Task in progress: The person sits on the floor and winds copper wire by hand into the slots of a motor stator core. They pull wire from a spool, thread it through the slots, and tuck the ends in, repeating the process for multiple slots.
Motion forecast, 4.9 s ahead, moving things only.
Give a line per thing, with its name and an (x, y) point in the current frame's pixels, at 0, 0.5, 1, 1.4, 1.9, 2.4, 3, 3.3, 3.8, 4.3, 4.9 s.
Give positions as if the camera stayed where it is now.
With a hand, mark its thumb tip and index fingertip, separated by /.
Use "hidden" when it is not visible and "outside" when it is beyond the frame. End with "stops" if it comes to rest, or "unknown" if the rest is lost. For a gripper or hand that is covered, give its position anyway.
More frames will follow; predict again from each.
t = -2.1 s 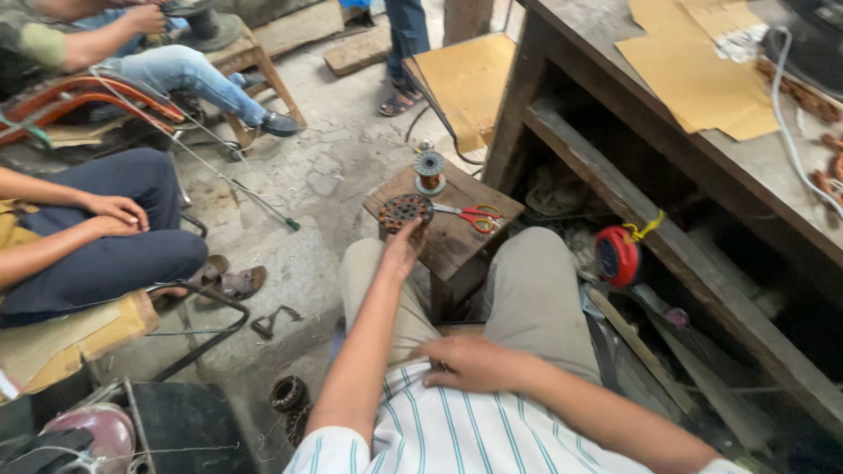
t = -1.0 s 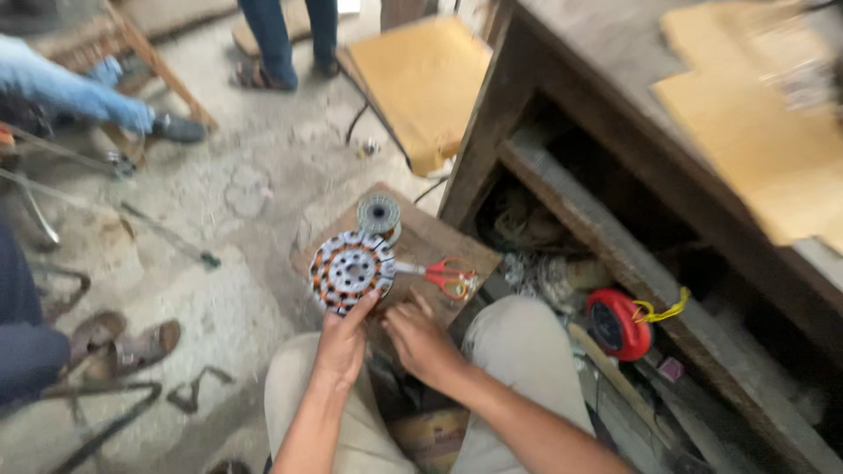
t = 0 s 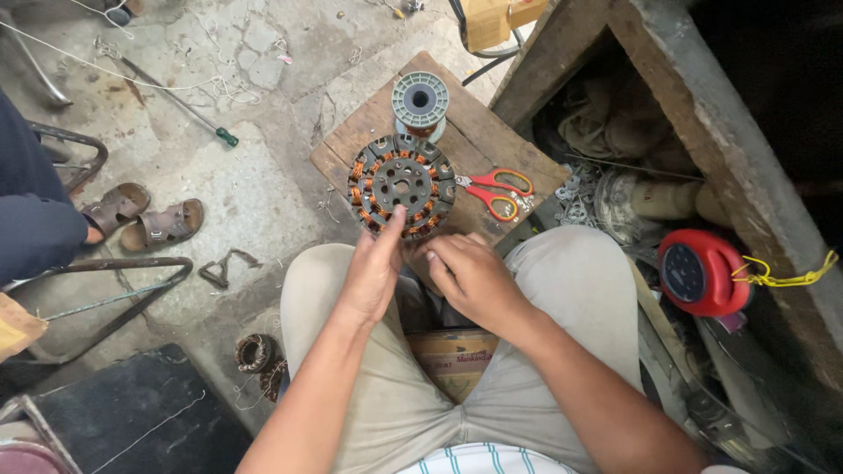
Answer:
round motor stator core with copper windings: (402, 187) (401, 185) (410, 188) (411, 191) (389, 189) (400, 193) (393, 186) (398, 186) (410, 188) (417, 194) (399, 193)
left hand: (396, 212)/(411, 194) (406, 217)/(414, 206) (414, 224)/(419, 204) (434, 242)/(419, 203) (414, 230)/(398, 194) (420, 230)/(414, 203) (396, 216)/(403, 196) (407, 220)/(407, 197) (425, 226)/(423, 207) (448, 250)/(438, 218) (429, 239)/(417, 217)
right hand: (431, 261)/(428, 255) (435, 256)/(430, 248) (454, 231)/(449, 229) (457, 228)/(469, 224) (451, 238)/(458, 229) (443, 250)/(452, 240) (425, 270)/(421, 241) (444, 262)/(437, 252) (451, 237)/(455, 218) (461, 234)/(462, 213) (453, 241)/(461, 229)

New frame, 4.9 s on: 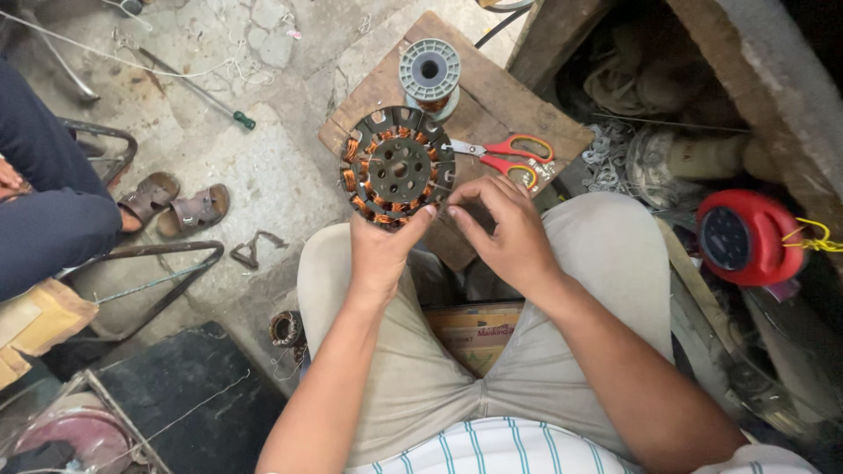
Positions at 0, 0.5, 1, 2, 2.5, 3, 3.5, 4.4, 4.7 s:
round motor stator core with copper windings: (398, 166) (390, 165) (401, 160) (393, 159) (394, 158) (396, 159) (406, 162) (415, 171) (413, 171)
left hand: (431, 212)/(418, 190) (416, 205)/(404, 172) (417, 199)/(413, 179) (395, 186)/(422, 171) (409, 194)/(408, 169) (414, 195)/(413, 173) (419, 204)/(415, 179) (424, 214)/(421, 192) (437, 222)/(423, 185)
right hand: (456, 212)/(463, 200) (449, 220)/(446, 204) (428, 260)/(430, 241) (453, 223)/(440, 201) (446, 227)/(435, 208) (447, 217)/(449, 196) (445, 221)/(454, 209) (451, 216)/(463, 210) (453, 215)/(461, 208)

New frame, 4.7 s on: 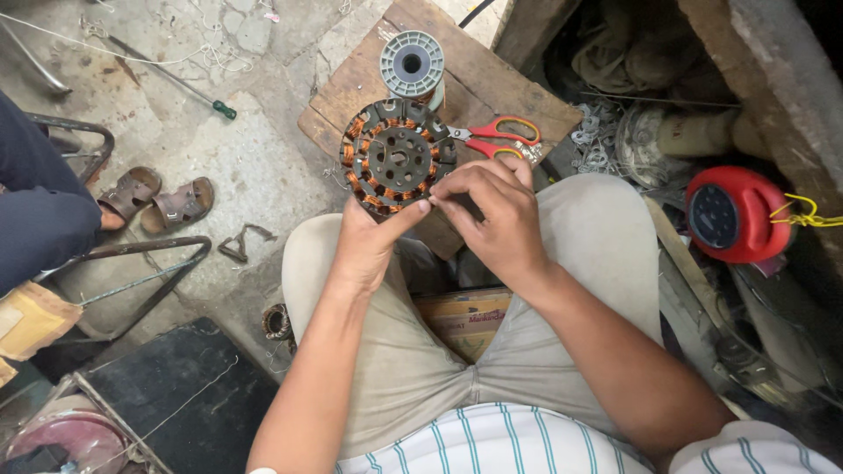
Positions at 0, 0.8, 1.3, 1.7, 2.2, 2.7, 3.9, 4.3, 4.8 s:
round motor stator core with copper windings: (398, 157) (363, 147) (379, 149) (384, 153) (353, 156) (379, 161) (388, 166) (434, 190) (438, 187)
thin copper wire strand: (431, 198) (457, 153) (448, 78) (423, 110) (490, 48) hidden hidden hidden (454, 62)
left hand: (424, 209)/(409, 170) (382, 196)/(372, 158) (402, 194)/(389, 158) (401, 195)/(391, 165) (368, 204)/(361, 163) (389, 207)/(380, 180) (394, 213)/(388, 183) (421, 230)/(427, 214) (437, 227)/(438, 209)
right hand: (440, 201)/(447, 194) (463, 169)/(459, 143) (460, 93)/(453, 77) (435, 120)/(412, 102) (502, 51)/(489, 52) (470, 63)/(445, 37) (481, 32)/(452, 15) (493, 31)/(460, 30) (462, 71)/(464, 40)

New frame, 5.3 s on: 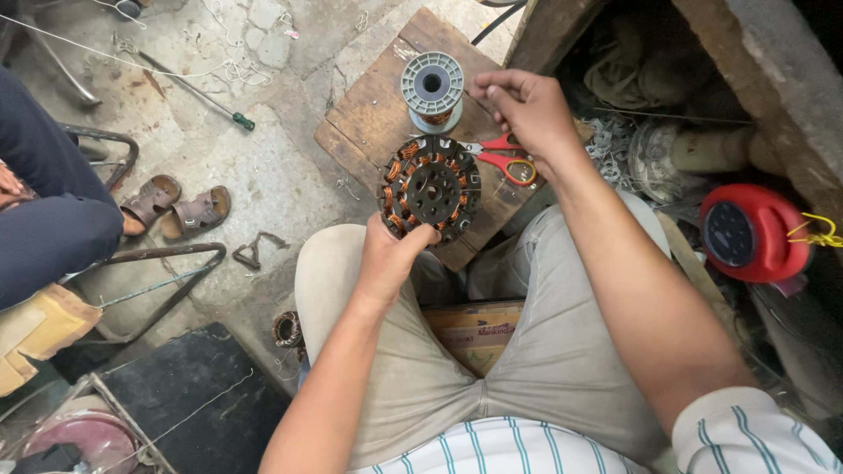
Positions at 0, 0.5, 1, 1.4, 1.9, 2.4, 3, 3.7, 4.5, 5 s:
round motor stator core with copper windings: (429, 190) (430, 190) (423, 187) (411, 183) (426, 189) stops
thin copper wire strand: (476, 92) (434, 116) (475, 95) (505, 80) (457, 99) (477, 76) (452, 109) (463, 90) stops
left hand: (433, 232)/(437, 219) (430, 232)/(435, 218) (424, 227)/(428, 214) (413, 226)/(411, 199) (422, 232)/(424, 214) (420, 228)/(423, 208) (422, 230)/(427, 214) (423, 230)/(428, 215) (422, 227)/(425, 210) (423, 230)/(428, 216)
right hand: (488, 91)/(478, 81) (452, 117)/(437, 109) (642, 10)/(619, 12) (511, 82)/(511, 65) (454, 106)/(458, 81) (476, 80)/(476, 77) (451, 117)/(455, 93) (461, 94)/(472, 93) (584, 20)/outside (458, 101)/(458, 87)

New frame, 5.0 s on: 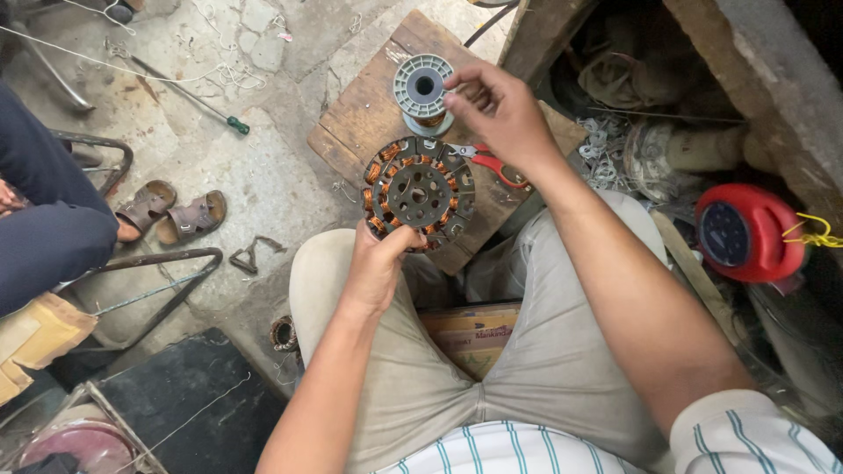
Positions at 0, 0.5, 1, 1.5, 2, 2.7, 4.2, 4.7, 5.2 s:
round motor stator core with copper windings: (418, 192) (417, 193) (415, 190) (416, 192) (419, 193) (420, 191) (417, 190) (398, 181) (389, 182)
left hand: (415, 235)/(420, 222) (415, 235)/(419, 220) (413, 232)/(416, 217) (416, 234)/(419, 222) (417, 234)/(419, 223) (417, 233)/(421, 222) (413, 229)/(418, 216) (403, 221)/(402, 202) (399, 221)/(398, 196)
right hand: (448, 105)/(448, 91) (447, 104)/(430, 102) (596, 17)/outside (442, 110)/(437, 82) (456, 88)/(440, 83) (557, 32)/(553, 27) (557, 28)/(526, 54) (517, 120)/(519, 58) (503, 268)/(500, 234)

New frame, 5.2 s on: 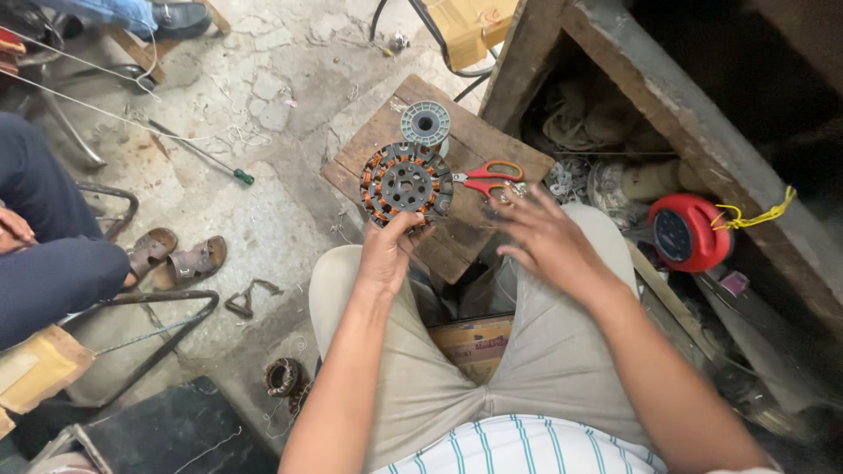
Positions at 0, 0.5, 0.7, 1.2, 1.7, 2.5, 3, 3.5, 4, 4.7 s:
round motor stator core with copper windings: (406, 186) (411, 185) (413, 182) (409, 183) (422, 187) (429, 192) (423, 186) (413, 184) (428, 187) (425, 186)
thin copper wire strand: hidden hidden (462, 217) (458, 216) (445, 236) (459, 232) (462, 219) (461, 223) (443, 241) (448, 245)
left hand: (414, 217)/(412, 198) (426, 220)/(418, 192) (424, 219)/(417, 190) (422, 215)/(417, 197) (437, 221)/(427, 195) (447, 223)/(435, 200) (446, 233)/(437, 204) (438, 223)/(426, 195) (445, 218)/(436, 194) (438, 213)/(432, 197)
right hand: (501, 255)/(496, 226) (456, 230)/(468, 201) (468, 224)/(469, 222) (462, 217)/(464, 229) (448, 245)/(453, 246) (469, 228)/(457, 240) (480, 215)/(467, 231) (467, 227)/(467, 234) (444, 247)/(452, 254) (458, 242)/(450, 249)

